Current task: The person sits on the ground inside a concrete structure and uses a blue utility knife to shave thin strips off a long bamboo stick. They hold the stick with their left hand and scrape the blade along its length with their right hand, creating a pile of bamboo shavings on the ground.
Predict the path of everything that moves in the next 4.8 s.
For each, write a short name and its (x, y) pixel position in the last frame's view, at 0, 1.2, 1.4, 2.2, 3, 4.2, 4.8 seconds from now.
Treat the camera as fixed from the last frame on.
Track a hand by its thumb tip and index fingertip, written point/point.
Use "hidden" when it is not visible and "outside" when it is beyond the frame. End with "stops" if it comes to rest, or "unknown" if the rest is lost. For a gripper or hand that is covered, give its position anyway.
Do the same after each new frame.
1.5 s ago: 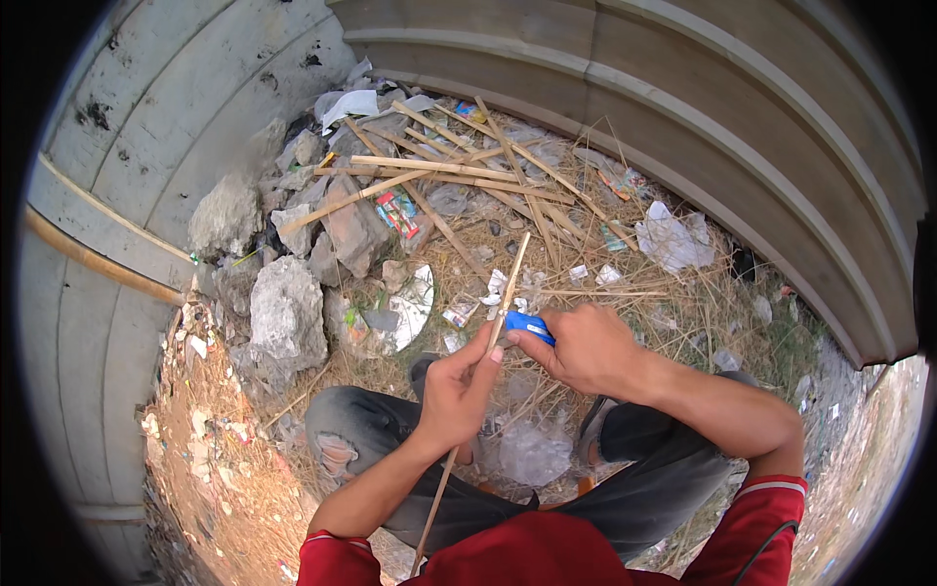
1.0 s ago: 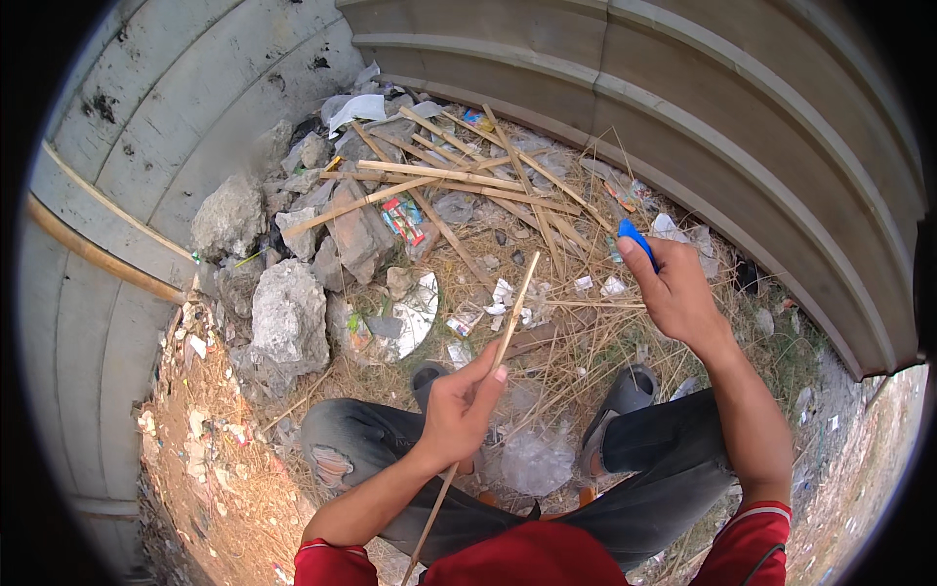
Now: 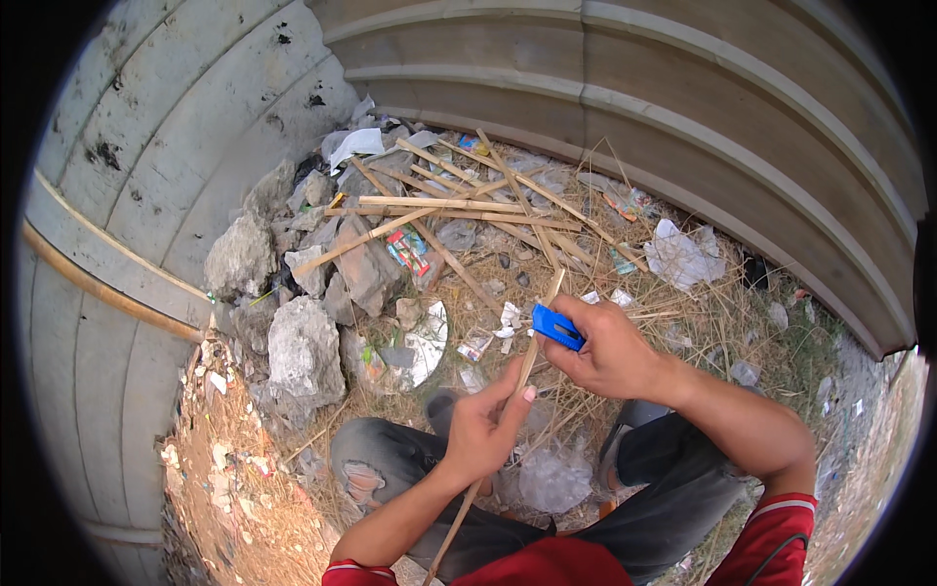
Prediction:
long bamboo stick: (509, 407) (487, 413) (499, 406) (487, 408) (489, 423) (505, 411) (495, 403)
blue utility knife: (558, 327) (656, 230) (567, 334) (550, 337) (636, 220) (585, 289) (557, 348)
left hand: (529, 394)/(524, 357) (501, 402)/(516, 375) (508, 397)/(516, 364) (502, 403)/(504, 367) (499, 413)/(516, 389) (516, 403)/(528, 372) (506, 395)/(516, 362)
right hand: (550, 349)/(557, 329) (647, 233)/(657, 265) (558, 339)/(586, 348) (542, 342)/(573, 349) (611, 232)/(631, 261) (545, 326)/(562, 334) (541, 359)/(573, 362)

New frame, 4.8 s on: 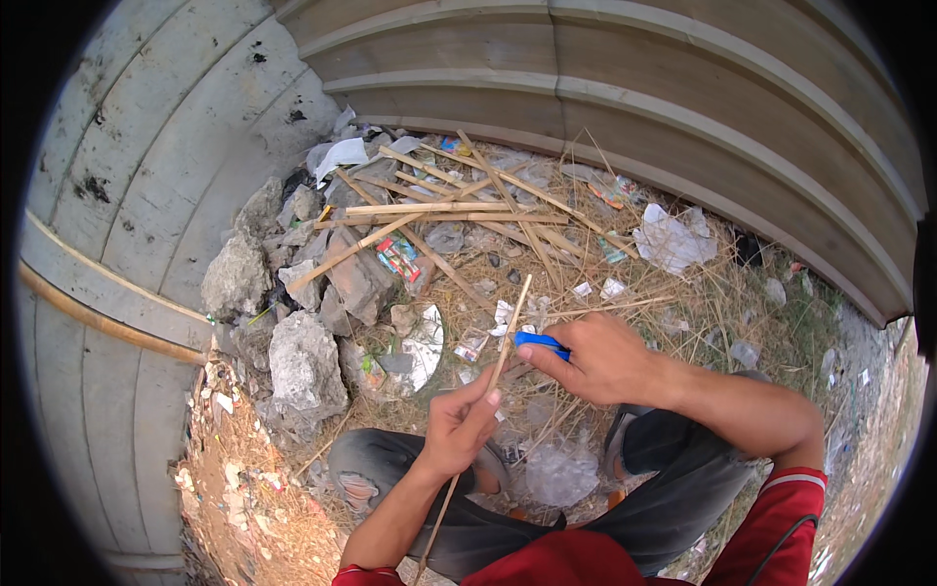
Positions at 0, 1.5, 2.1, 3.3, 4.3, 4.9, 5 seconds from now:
blue utility knife: (543, 346) (534, 353) (531, 360) (548, 350) (525, 373) (547, 299) (566, 266)
left hand: (496, 396)/(505, 362) (500, 388)/(498, 354) (498, 392)/(516, 370) (518, 404)/(516, 373) (485, 383)/(514, 373) (484, 393)/(516, 384) (482, 398)/(514, 386)
right hand: (527, 359)/(562, 358) (524, 356)/(558, 357) (527, 357)/(557, 356) (545, 361)/(547, 344) (518, 380)/(545, 372) (533, 320)/(563, 326) (545, 289)/(572, 300)

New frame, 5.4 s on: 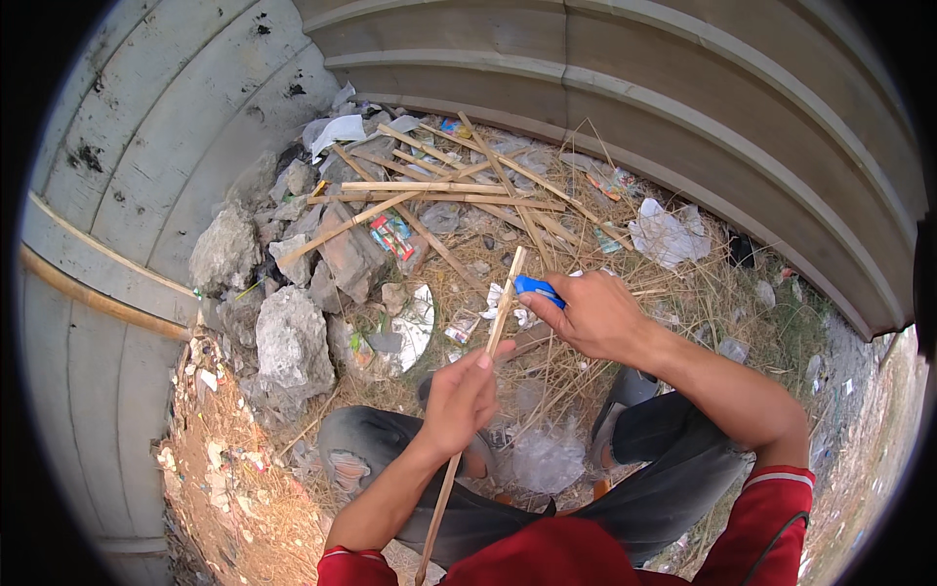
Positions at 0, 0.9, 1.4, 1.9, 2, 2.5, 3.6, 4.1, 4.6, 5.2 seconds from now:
long bamboo stick: (476, 384) (521, 375) (513, 346) (509, 352) (510, 354) (497, 362) (531, 351) (528, 345) (514, 345) (570, 293)
blue utility knife: (540, 290) (618, 218) (544, 351) (583, 233) (593, 217) (583, 225) (681, 172) (631, 216) (550, 302) (655, 203)
left hand: (485, 358)/(510, 345) (514, 394)/(536, 369) (506, 381)/(523, 357) (504, 386)/(517, 357) (506, 388)/(518, 358) (494, 393)/(510, 364) (511, 399)/(523, 371) (511, 393)/(523, 363) (499, 381)/(515, 354) (513, 399)/(527, 366)
right hand: (529, 300)/(558, 305) (582, 228)/(595, 258) (540, 353)/(562, 348) (570, 239)/(601, 251) (577, 225)/(608, 240) (569, 234)/(599, 235) (648, 166)/(645, 173) (588, 223)/(591, 240) (515, 331)/(516, 328) (617, 207)/(609, 217)

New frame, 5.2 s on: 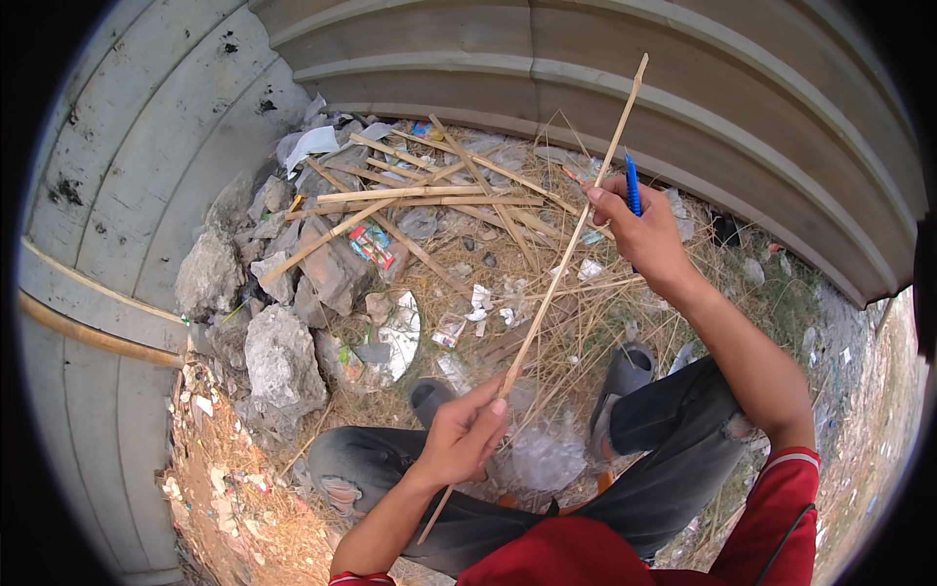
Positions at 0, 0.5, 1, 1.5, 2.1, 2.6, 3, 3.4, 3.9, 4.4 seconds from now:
long bamboo stick: (552, 290) (504, 291) (547, 302) (500, 294) (528, 286) (503, 278) (497, 288) (494, 290) (535, 319) (533, 330)
blue utility knife: (634, 190) (515, 355) (643, 144) (527, 287) (602, 196) (517, 328) (510, 348) (523, 293) (619, 158) (632, 159)
left hand: (502, 404)/(514, 368) (478, 387)/(485, 343) (492, 419)/(504, 377) (470, 389)/(480, 350) (482, 401)/(492, 357) (481, 390)/(472, 344) (481, 395)/(470, 352) (481, 395)/(468, 353) (496, 418)/(491, 377) (494, 426)/(495, 386)
right hand: (595, 198)/(588, 208) (510, 364)/(537, 350) (637, 153)/(645, 180) (521, 295)/(550, 298) (587, 196)/(604, 219) (512, 337)/(541, 318) (505, 354)/(534, 340) (508, 312)/(538, 302) (604, 166)/(624, 177) (621, 159)/(642, 170)

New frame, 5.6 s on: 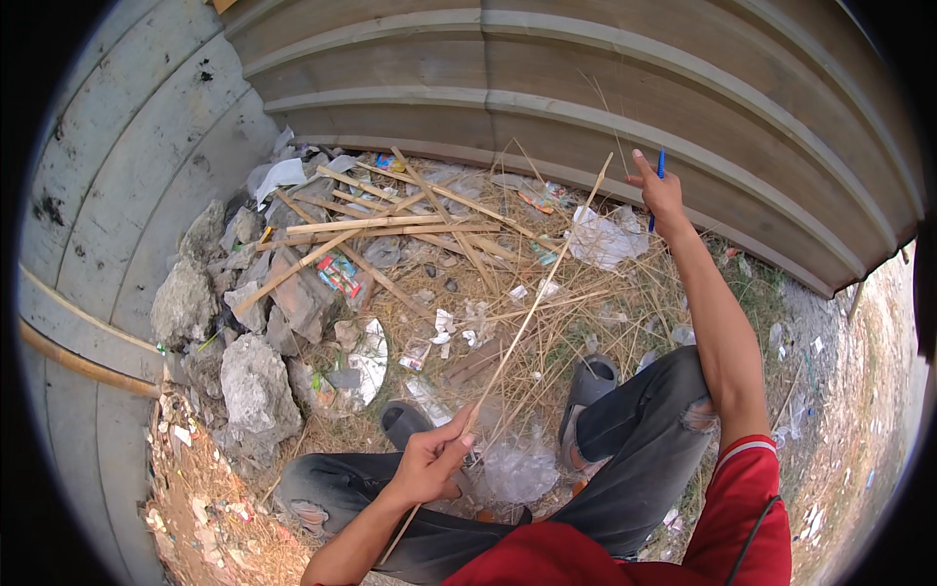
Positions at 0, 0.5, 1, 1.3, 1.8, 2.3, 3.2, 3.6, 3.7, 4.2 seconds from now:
long bamboo stick: (512, 349) (526, 347) (441, 424) (431, 427) (435, 430) (431, 430) (432, 435) (431, 437) (431, 438) (425, 429)
blue utility knife: (659, 176) (637, 175) (482, 312) (474, 365) (503, 389) (496, 398) (500, 387) (485, 393) (477, 388) (474, 366)
left hand: (470, 442)/(474, 410) (476, 445)/(477, 403) (454, 384)/(452, 344) (435, 378)/(430, 337) (455, 389)/(448, 349) (461, 401)/(449, 352) (449, 391)/(449, 355) (450, 384)/(451, 363) (449, 383)/(450, 365) (438, 369)/(434, 343)
right hand: (636, 151)/(634, 166) (605, 162)/(602, 168) (448, 333)/(461, 324) (472, 382)/(477, 363) (474, 407)/(472, 409) (468, 419)/(468, 420) (467, 404)/(458, 409) (453, 401)/(440, 395) (454, 400)/(443, 391) (453, 385)/(456, 386)

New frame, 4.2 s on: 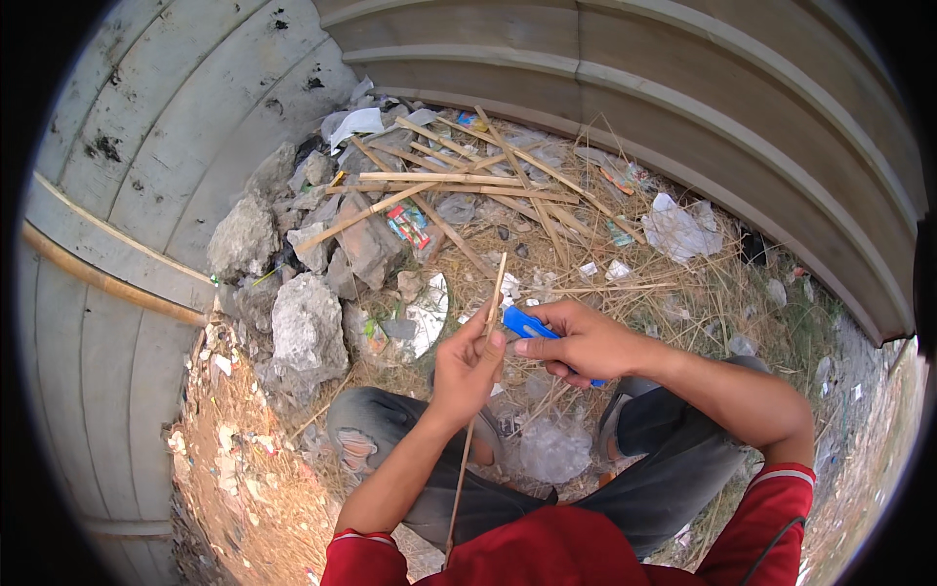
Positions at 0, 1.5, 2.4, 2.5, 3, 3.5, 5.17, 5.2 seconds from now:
long bamboo stick: (477, 393) (490, 407) (485, 409) (485, 407) (475, 415) (482, 416) (480, 409) (480, 408)
blue utility knife: (542, 335) (567, 355) (548, 341) (558, 346) (556, 353) (589, 256) (580, 260) (574, 267)
left hand: (503, 333)/(502, 306) (529, 353)/(527, 316) (511, 335)/(518, 326) (516, 341)/(513, 317) (516, 343)/(515, 314) (512, 352)/(515, 324) (505, 357)/(521, 324) (504, 356)/(520, 324)
right hand: (517, 352)/(519, 354) (536, 373)/(535, 374) (510, 340)/(510, 350) (521, 350)/(523, 360) (526, 359)/(534, 365) (552, 264)/(564, 258) (541, 277)/(565, 290) (534, 286)/(556, 296)

